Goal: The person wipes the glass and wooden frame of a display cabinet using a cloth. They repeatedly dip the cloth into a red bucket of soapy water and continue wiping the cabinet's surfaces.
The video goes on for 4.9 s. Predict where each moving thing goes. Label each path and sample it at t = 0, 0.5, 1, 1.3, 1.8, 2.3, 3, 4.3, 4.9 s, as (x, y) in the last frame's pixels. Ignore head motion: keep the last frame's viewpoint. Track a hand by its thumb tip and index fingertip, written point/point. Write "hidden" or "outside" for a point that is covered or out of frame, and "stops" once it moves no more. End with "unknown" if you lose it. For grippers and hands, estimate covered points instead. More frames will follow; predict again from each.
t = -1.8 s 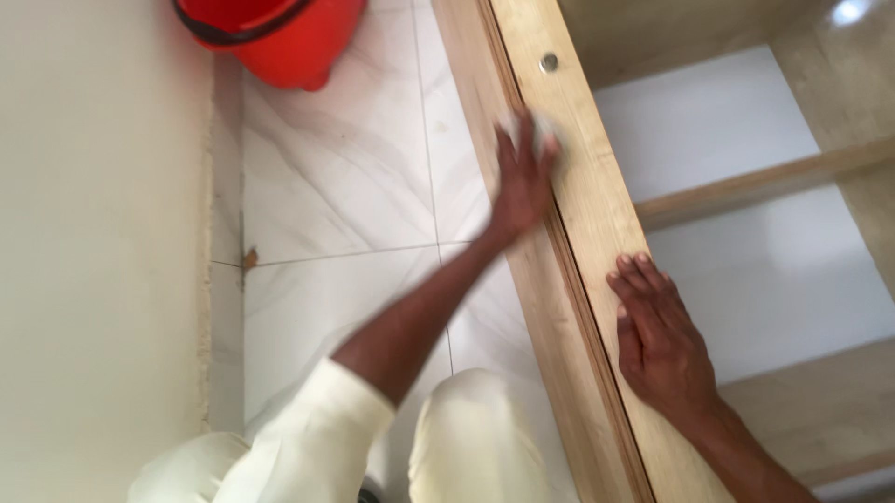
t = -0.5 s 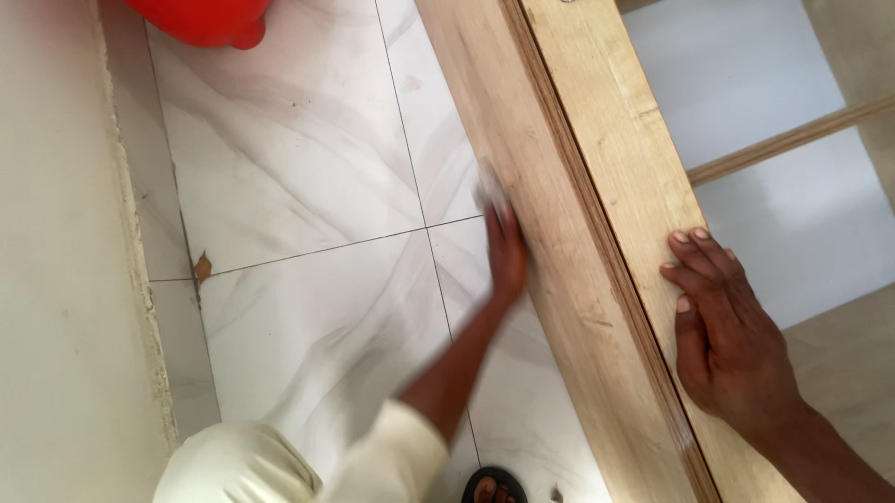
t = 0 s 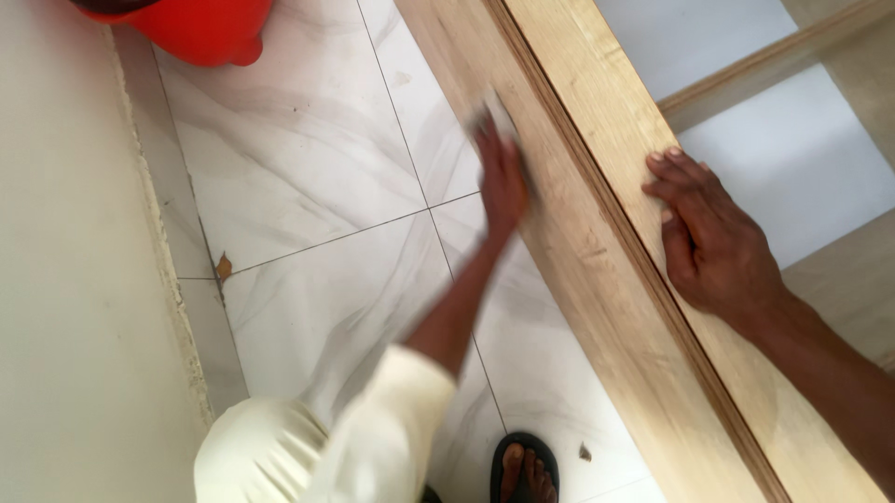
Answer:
grey-white cleaning cloth: (496, 123) (645, 358) (479, 64) (580, 339) (540, 194) (609, 204) outside outside (669, 475)
left hand: (510, 148)/(488, 123) (658, 375)/(620, 324) (504, 101)/(486, 77) (593, 346)/(574, 328) (569, 219)/(542, 188) (631, 228)/(575, 176) outside outside/(675, 492) outside/(665, 461)
right hand: (670, 207)/(651, 189) (677, 225)/(654, 200) outside outside outside outside outside outside outside

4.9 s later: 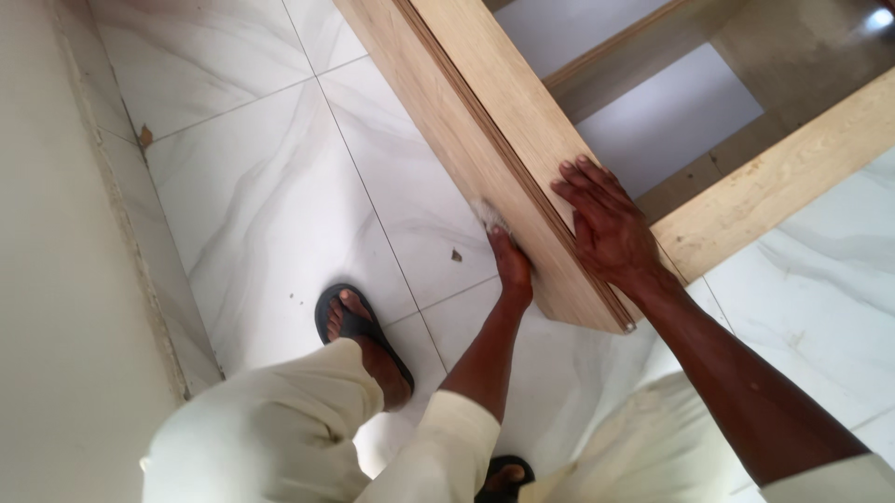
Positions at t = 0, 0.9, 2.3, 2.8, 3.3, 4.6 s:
grey-white cleaning cloth: (492, 219) (462, 185) (414, 82) (402, 99) (366, 20) (575, 154)
left hand: (498, 229)/(496, 219) (470, 186)/(469, 183) (417, 89)/(415, 89) (398, 88)/(404, 97) (372, 35)/(373, 39) (595, 202)/(601, 162)
right hand: (580, 205)/(556, 183) (501, 123)/(482, 100) (507, 119)/(480, 95) (502, 114)/(475, 88) (502, 110)/(477, 85) (642, 152)/(644, 125)

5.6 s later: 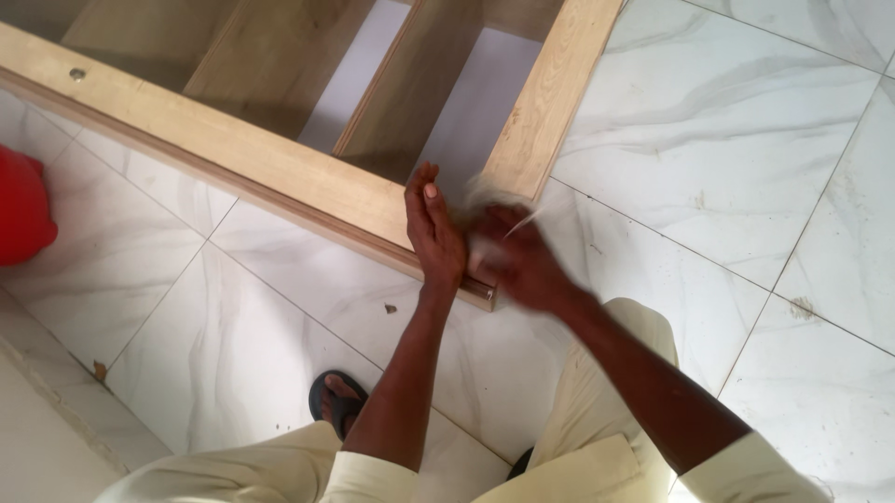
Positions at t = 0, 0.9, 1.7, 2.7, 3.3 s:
grey-white cleaning cloth: (496, 217) (507, 285) (535, 204) (541, 196) (502, 105)
left hand: (428, 189)/(425, 167) (511, 192)/(488, 169) (519, 200)/(511, 170) (518, 197)/(511, 167) (449, 177)/(418, 151)
right hand: (484, 249)/(483, 209) (523, 267)/(506, 262) (539, 223)/(533, 208) (541, 205)/(529, 198) (456, 131)/(460, 99)

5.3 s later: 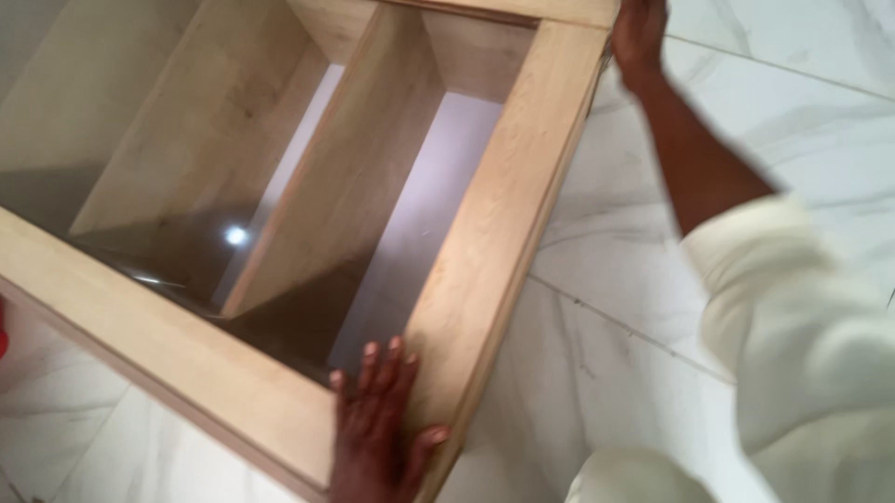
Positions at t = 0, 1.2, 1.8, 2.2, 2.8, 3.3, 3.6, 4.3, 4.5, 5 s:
grey-white cleaning cloth: hidden (562, 196) (567, 173) (574, 159) (584, 137) (581, 181) (541, 243) (478, 401) (494, 403) (484, 409)
left hand: (445, 413)/(411, 348) (589, 110)/(563, 87) (589, 104)/(562, 84) (589, 109)/(562, 87) (591, 104)/(564, 83) (590, 98)/(562, 81) (581, 94)/(559, 80) (491, 302)/(482, 259) (499, 300)/(489, 259) (500, 300)/(489, 259)

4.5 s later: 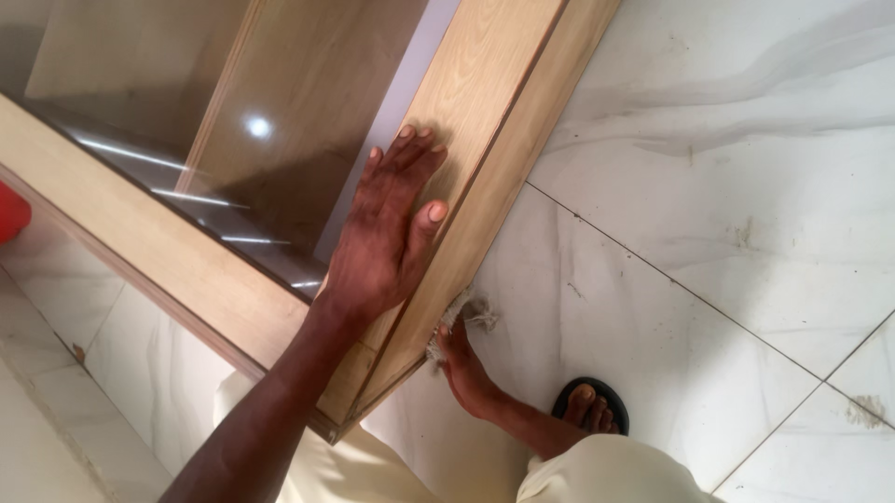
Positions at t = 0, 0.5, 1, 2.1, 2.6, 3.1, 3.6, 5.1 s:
grey-white cleaning cloth: (459, 319) (440, 324) hidden (371, 106) (202, 116) (293, 274) (325, 238) outside
left hand: (437, 208)/(439, 157) (438, 207)/(440, 157) (469, 239)/(463, 198) (187, 273)/(186, 253) (172, 280)/(166, 260) (163, 281)/(159, 260) (182, 275)/(175, 257) (406, 215)/(393, 166)
right hand: (413, 369)/(422, 341) (441, 321)/(447, 298) unknown

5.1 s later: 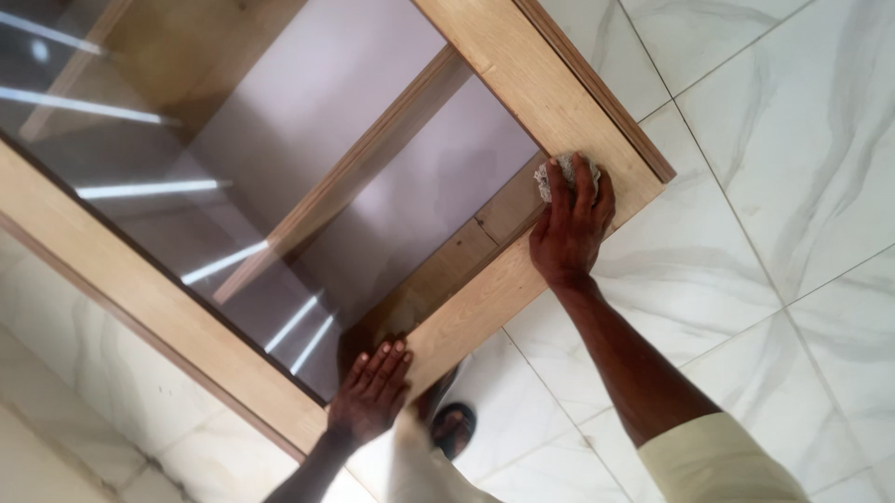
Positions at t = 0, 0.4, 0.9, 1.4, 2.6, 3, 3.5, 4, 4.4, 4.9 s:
grey-white cleaning cloth: (566, 179) (572, 173) (580, 161) outside outside outside (463, 25) (524, 91) (622, 169) (537, 278)
left hand: (407, 386)/(405, 354) (439, 280)/(427, 241) outside outside outside outside/(485, 30) (552, 66)/(539, 116) (486, 24)/(479, 67) (609, 156)/(606, 200) (526, 255)/(525, 301)
right hand: (554, 206)/(553, 161) (556, 205)/(553, 156) (564, 181)/(555, 147) outside outside outside (510, 36)/(448, 56) outside outside outside

